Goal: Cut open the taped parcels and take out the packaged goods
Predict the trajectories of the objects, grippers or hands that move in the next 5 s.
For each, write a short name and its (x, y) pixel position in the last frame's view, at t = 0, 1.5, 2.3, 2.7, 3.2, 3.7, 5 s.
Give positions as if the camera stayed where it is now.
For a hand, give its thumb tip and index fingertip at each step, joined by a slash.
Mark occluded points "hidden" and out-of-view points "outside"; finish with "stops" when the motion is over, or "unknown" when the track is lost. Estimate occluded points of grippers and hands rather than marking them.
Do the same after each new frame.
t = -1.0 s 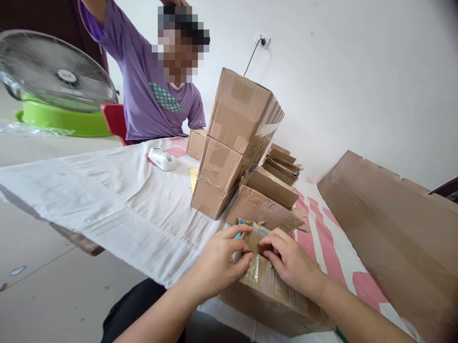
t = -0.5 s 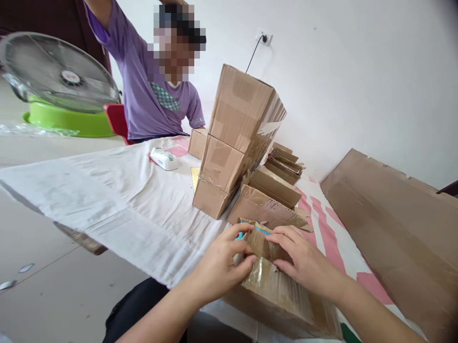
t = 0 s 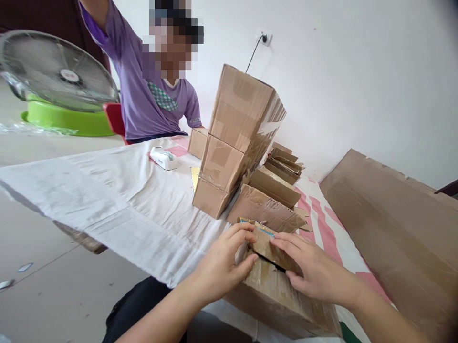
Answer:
left hand: (251, 254)/(255, 247) (251, 255)/(256, 246) (251, 253)/(256, 247) (252, 254)/(257, 245) (253, 254)/(255, 247) (257, 248)/(256, 241) (263, 260)/(258, 271)
right hand: (294, 271)/(270, 245) (275, 249)/(268, 255) (271, 246)/(265, 252) (278, 244)/(275, 251) (275, 247)/(275, 256) (289, 250)/(285, 248) (280, 252)/(274, 258)

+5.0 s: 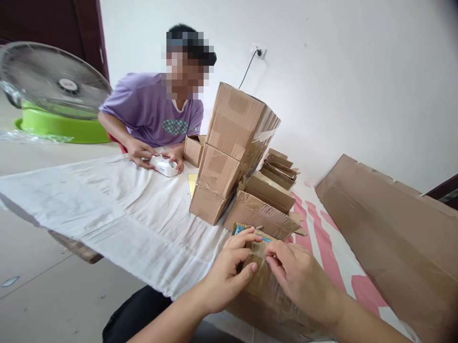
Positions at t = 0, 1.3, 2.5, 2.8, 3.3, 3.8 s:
cardboard box with blue tape: (270, 293) (267, 297) (262, 292) (257, 290) (264, 294) (270, 291)
left hand: (258, 265)/(254, 276) (256, 268)/(258, 278) (255, 268)/(259, 271) (255, 267)/(261, 267) (256, 266)/(261, 262) (256, 263)/(262, 256)
right hand: (275, 256)/(268, 262) (281, 260)/(270, 256) (271, 261)/(263, 271) (272, 258)/(265, 266) (281, 260)/(274, 259) (290, 254)/(288, 255)

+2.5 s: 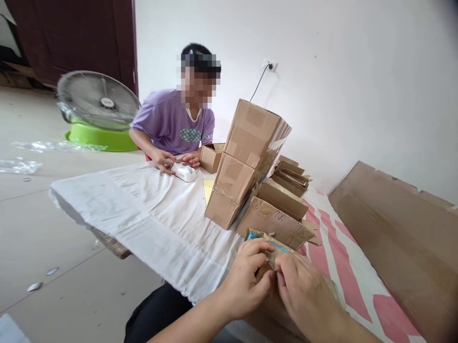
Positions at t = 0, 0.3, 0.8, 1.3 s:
left hand: (270, 273)/(274, 277) (269, 272)/(276, 272) (271, 271)/(276, 267) (270, 268)/(276, 262)
right hand: (286, 267)/(278, 276) (287, 264)/(280, 271) (296, 267)/(289, 265) (305, 261)/(304, 261)

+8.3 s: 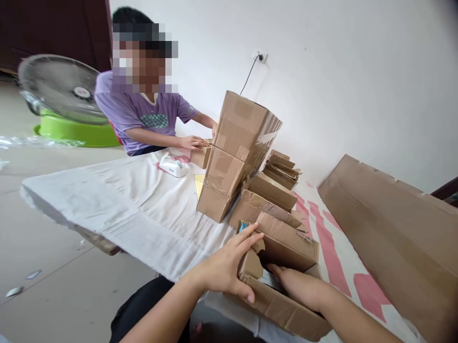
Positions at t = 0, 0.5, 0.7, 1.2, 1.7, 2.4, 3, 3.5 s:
cardboard box with blue tape: (281, 281) (280, 282) (283, 282) (283, 295) (288, 295) (265, 267) (256, 264) (246, 257)
green and white drink carton: (270, 279) (275, 265) (277, 258) (262, 252) (267, 271) (336, 277) (308, 311) (304, 307)
left hand: (254, 309)/(264, 235) (246, 304)/(253, 221) (247, 306)/(249, 220) (246, 275)/(242, 213) (242, 308)/(261, 237) (237, 271)/(242, 216) (231, 252)/(232, 215) (208, 276)/(200, 251)

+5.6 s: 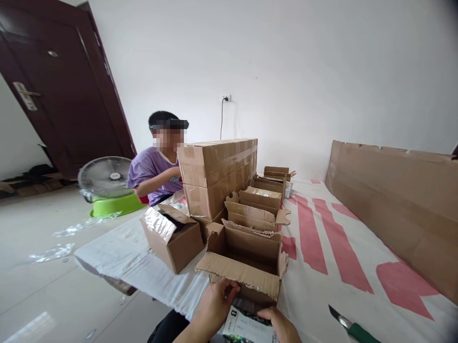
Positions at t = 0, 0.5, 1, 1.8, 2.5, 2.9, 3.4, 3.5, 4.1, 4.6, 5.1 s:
cardboard box with blue tape: (245, 261) (250, 249) (250, 247) (248, 220) stops
green and white drink carton: hidden hidden (256, 311) (258, 255) (257, 249) (246, 246) (241, 242) stops
cardboard box with clear tape: (172, 236) (172, 236) (172, 236) (172, 236) (172, 236) (172, 236) (172, 236) (172, 236) (173, 236) (185, 254) (220, 279)
left hand: (235, 288)/(236, 295) (241, 271)/(242, 274) (237, 260)/(243, 269) (240, 271)/(242, 265) (241, 275)/(245, 268) (240, 275)/(242, 255) (247, 285)/(250, 272) (247, 288)/(251, 272) (184, 238)/(182, 223) (192, 260)/(193, 248) (243, 319)/(239, 282)

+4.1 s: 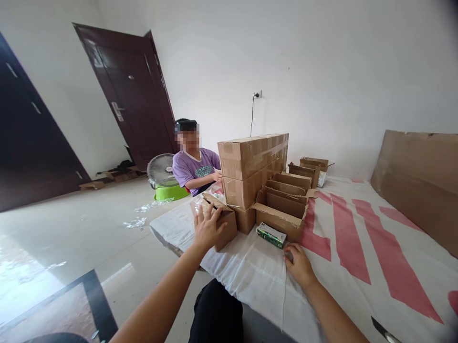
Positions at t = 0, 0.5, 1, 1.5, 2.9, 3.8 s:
green-handled utility knife: (388, 334) (388, 334) (388, 334) (388, 334) (431, 310) (384, 306)
cardboard box with clear tape: (215, 220) (224, 236) (255, 262) (259, 271) (303, 290) (302, 290)
left hand: (224, 222)/(221, 210) (231, 242)/(231, 232) (277, 302)/(272, 269) (240, 242)/(243, 233) (265, 260)/(273, 246) (265, 258)/(273, 244)
right hand: (287, 257)/(283, 252) (287, 257)/(282, 253) (294, 239)/(288, 242) (265, 310)/(270, 275) (422, 316)/(412, 297) (393, 303)/(378, 285)

